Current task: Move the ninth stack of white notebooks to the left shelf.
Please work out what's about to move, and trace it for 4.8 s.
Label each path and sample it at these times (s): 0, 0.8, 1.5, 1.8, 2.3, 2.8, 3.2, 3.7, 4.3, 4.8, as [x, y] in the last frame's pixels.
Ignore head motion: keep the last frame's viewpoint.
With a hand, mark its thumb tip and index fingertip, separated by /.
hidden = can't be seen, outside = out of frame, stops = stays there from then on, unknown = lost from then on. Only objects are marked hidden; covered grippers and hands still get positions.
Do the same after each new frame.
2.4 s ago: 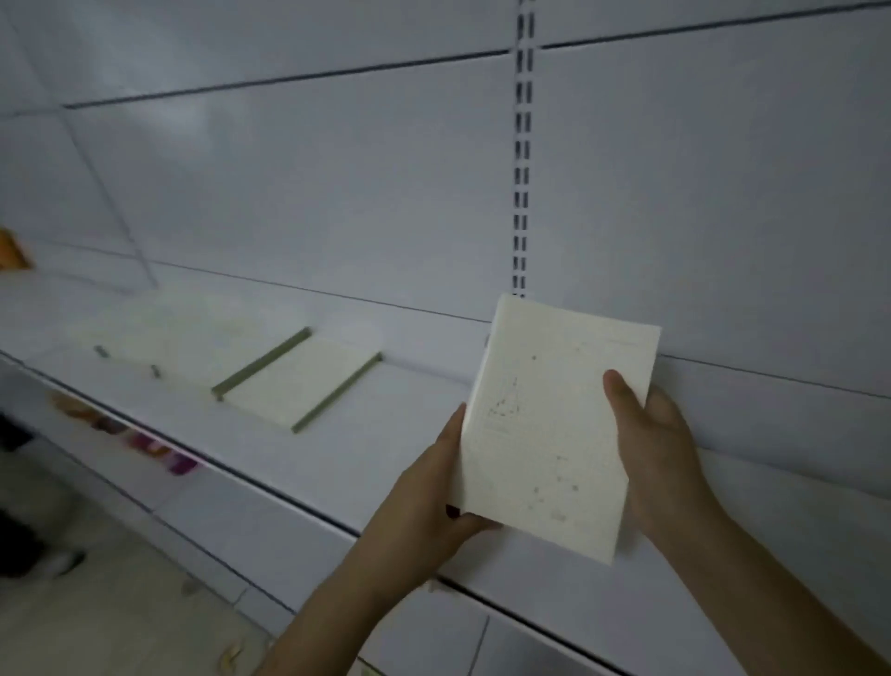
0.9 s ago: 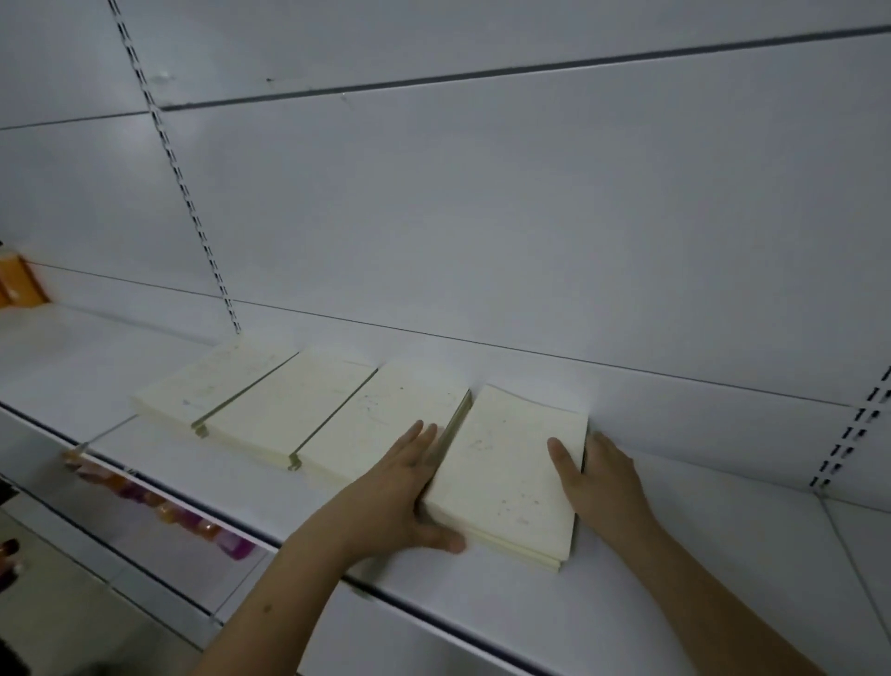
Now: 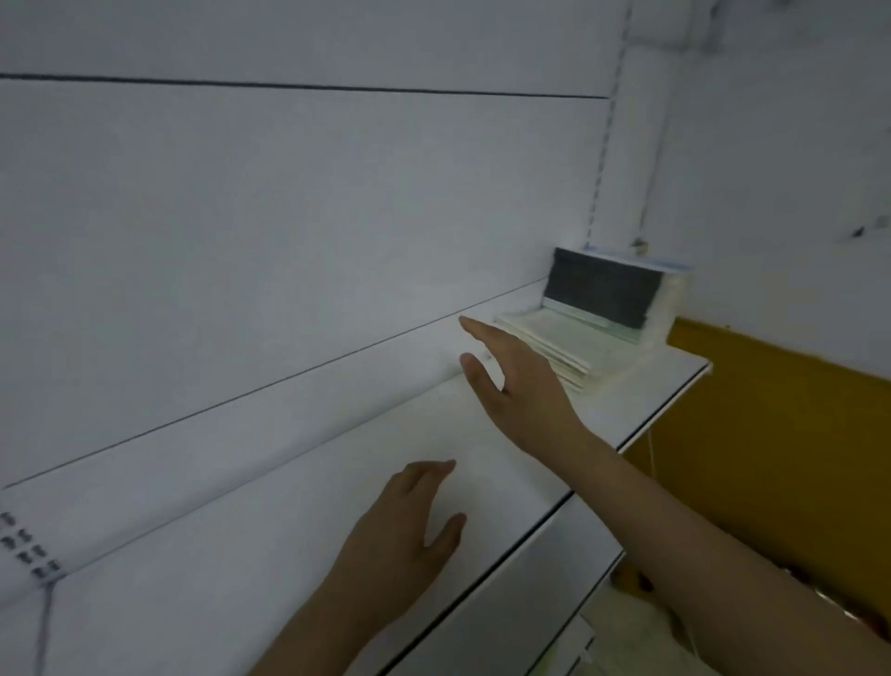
stack of white notebooks with blue dots: [568, 342] [542, 359] [503, 384] [513, 391] [504, 364] [531, 358] [520, 368] [350, 564] hidden hidden
left hand: [464, 506]/[456, 448] [510, 380]/[516, 373] [488, 398]/[485, 390] [498, 397]/[493, 389] [495, 381]/[483, 364] [518, 419]/[513, 387] [496, 424]/[461, 402] [305, 658]/[284, 620] unknown
right hand: [464, 356]/[466, 318] [547, 442]/[527, 392] [513, 415]/[498, 396] [570, 354]/[574, 353] [526, 366]/[527, 335] [545, 355]/[534, 343] [524, 368]/[517, 356] [368, 463]/[348, 454] unknown

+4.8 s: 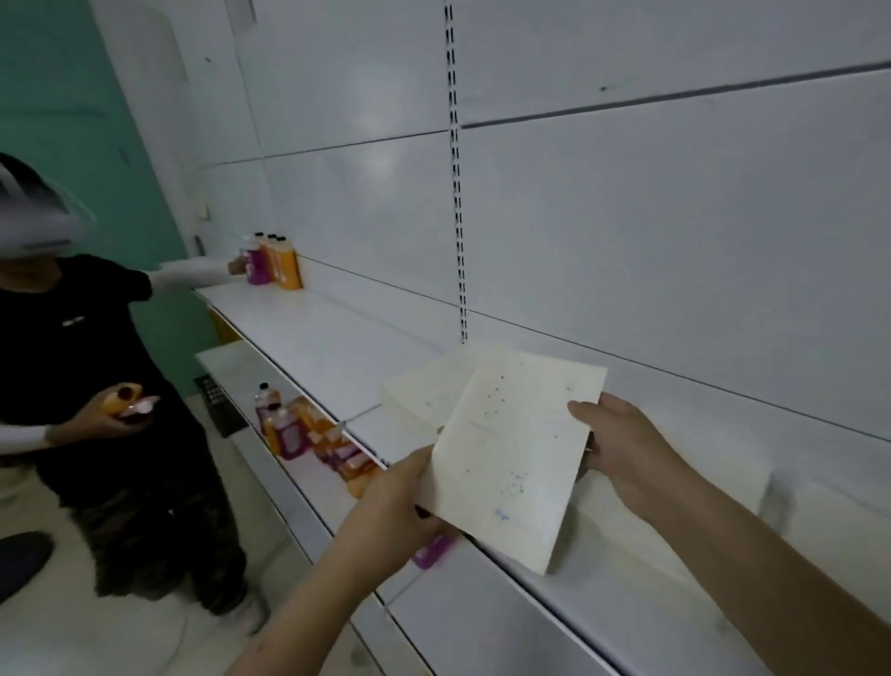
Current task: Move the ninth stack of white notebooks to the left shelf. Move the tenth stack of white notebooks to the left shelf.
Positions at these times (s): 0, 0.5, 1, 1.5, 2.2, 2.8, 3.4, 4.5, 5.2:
stack of white notebooks with blue dots: [511, 453] [451, 375] [449, 386] [444, 377] stops
left hand: [467, 526]/[457, 451] [406, 401]/[411, 362] [399, 403]/[416, 350] [487, 421]/[513, 371] unknown
right hand: [572, 405]/[557, 396] [477, 341]/[476, 338] [455, 348]/[495, 363] [519, 304]/[578, 288] unknown

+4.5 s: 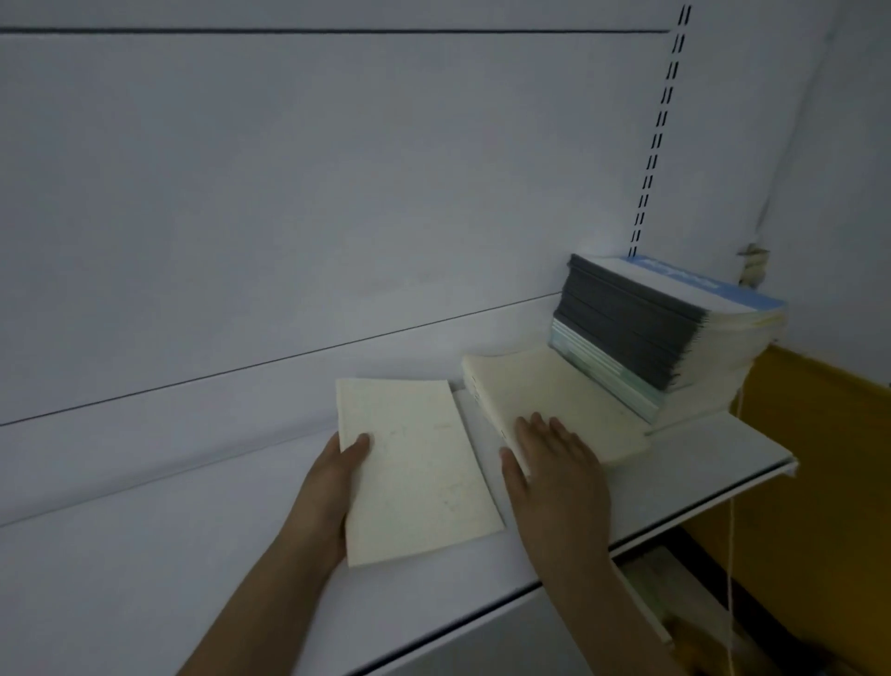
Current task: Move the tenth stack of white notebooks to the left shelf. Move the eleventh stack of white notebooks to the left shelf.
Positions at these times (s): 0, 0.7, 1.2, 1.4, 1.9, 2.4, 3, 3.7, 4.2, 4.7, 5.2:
stack of white notebooks with faint yellow print: [414, 467] [387, 465] [398, 472] [387, 419] [368, 435] outside hidden hidden hidden hidden hidden
left hand: [371, 435]/[380, 420] [363, 452]/[368, 437] [364, 428]/[380, 433] [373, 427]/[353, 398] [367, 509]/[357, 475] outside unknown
right hand: [505, 447]/[522, 431] [463, 456]/[487, 397] [389, 550]/[373, 479] [451, 407]/[479, 355] [379, 401]/[386, 400] outside outside outside outside outside unknown

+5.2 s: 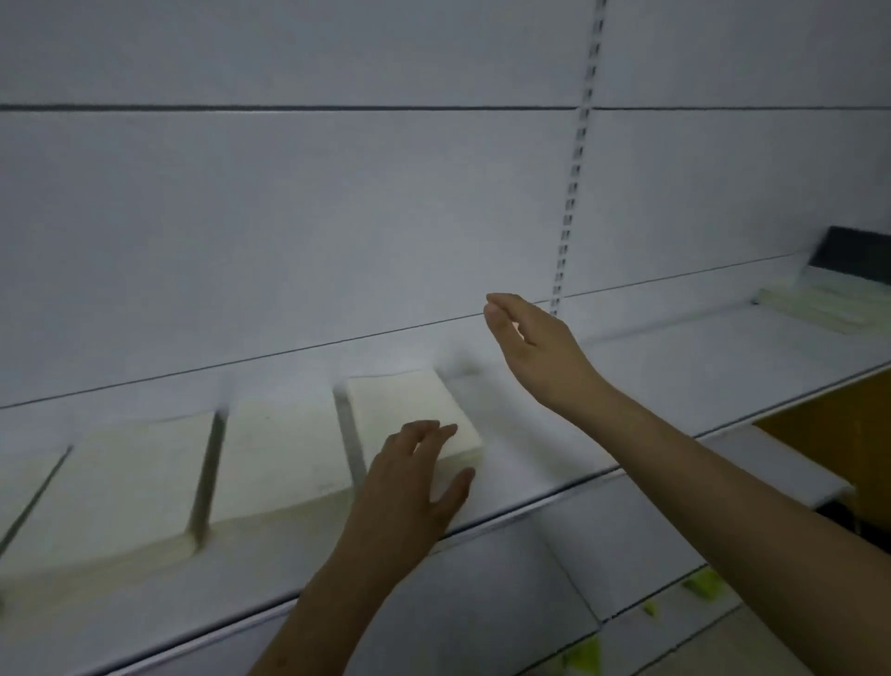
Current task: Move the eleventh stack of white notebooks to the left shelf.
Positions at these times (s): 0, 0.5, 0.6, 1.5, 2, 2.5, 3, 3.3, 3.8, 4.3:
stack of white notebooks with green constellation print: [821, 305] [821, 305] [821, 305] [821, 305] [796, 310] [740, 346] [749, 344] [744, 351] [748, 332] [764, 318]
left hand: [471, 468]/[456, 419] [831, 453]/[783, 410] [852, 439]/[805, 400] [839, 338]/[821, 324] [821, 297]/[822, 298] [769, 316]/[766, 318] [774, 312]/[769, 314] [773, 316]/[765, 314] [785, 303]/[774, 303] [816, 312]/[803, 300]
right hand: [489, 304]/[487, 291] outside outside outside [859, 304]/[835, 309] [833, 315]/[819, 314] [827, 301]/[800, 295] [824, 332]/[824, 321] [843, 291]/[806, 299] [852, 274]/[823, 276]

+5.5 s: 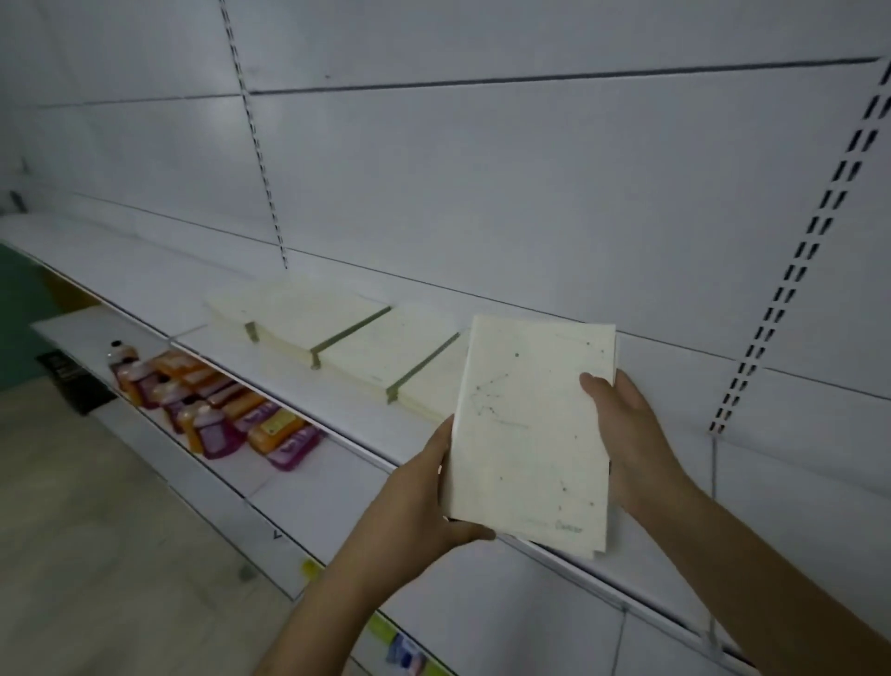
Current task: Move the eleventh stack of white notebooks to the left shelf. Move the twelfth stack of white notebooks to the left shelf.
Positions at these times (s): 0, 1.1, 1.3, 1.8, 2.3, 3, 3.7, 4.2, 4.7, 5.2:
stack of white notebooks with green constellation print: [533, 432] [317, 290] [317, 290] [351, 303] [381, 341] stops
left hand: [506, 529]/[476, 405] [288, 327]/[286, 283] [281, 325]/[276, 283] [303, 332]/[320, 291] [342, 358]/[354, 310] [338, 358]/[349, 306] [331, 316]/[352, 280] outside/[774, 638] outside outside
right hand: [582, 372]/[573, 367] [365, 261]/[354, 260] [368, 265]/[362, 264] [399, 283]/[415, 278] [415, 311]/[447, 318] [426, 333]/[442, 344] [435, 306]/[460, 301] outside unknown

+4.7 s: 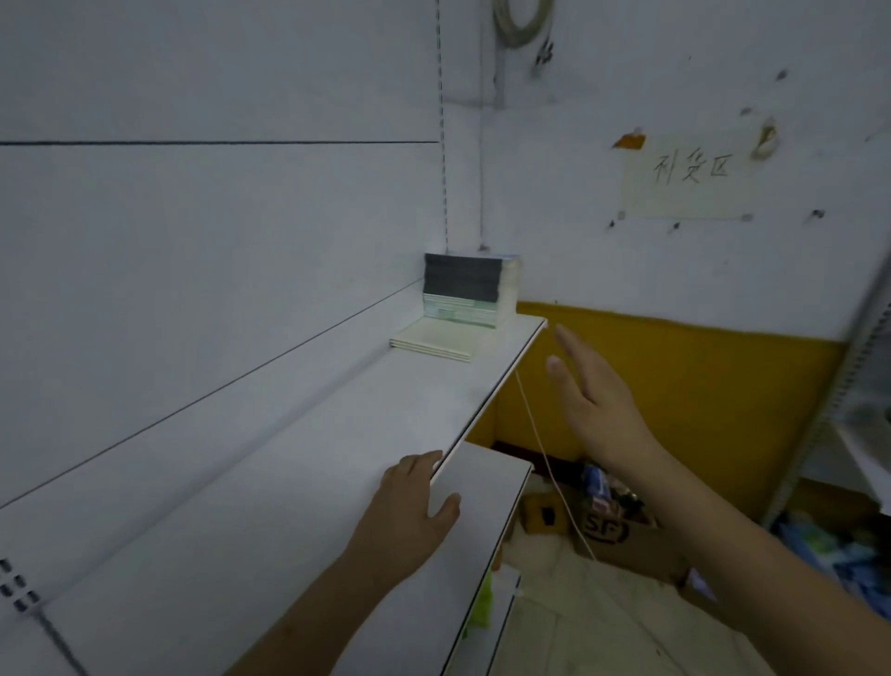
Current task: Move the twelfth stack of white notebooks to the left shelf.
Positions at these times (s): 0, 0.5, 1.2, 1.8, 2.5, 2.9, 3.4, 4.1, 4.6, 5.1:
stack of white notebooks with speckled covers: [441, 336] [441, 336] [445, 332] [393, 358] outside outside outside outside outside outside
left hand: [461, 490]/[440, 446] [442, 377]/[427, 366] [442, 335]/[443, 336] [383, 349]/[386, 350] outside unknown
right hand: [547, 356]/[555, 320] [465, 333]/[481, 301] [477, 339]/[459, 341] [406, 330]/[398, 331] [46, 628]/[20, 631] outside outside outside outside outside

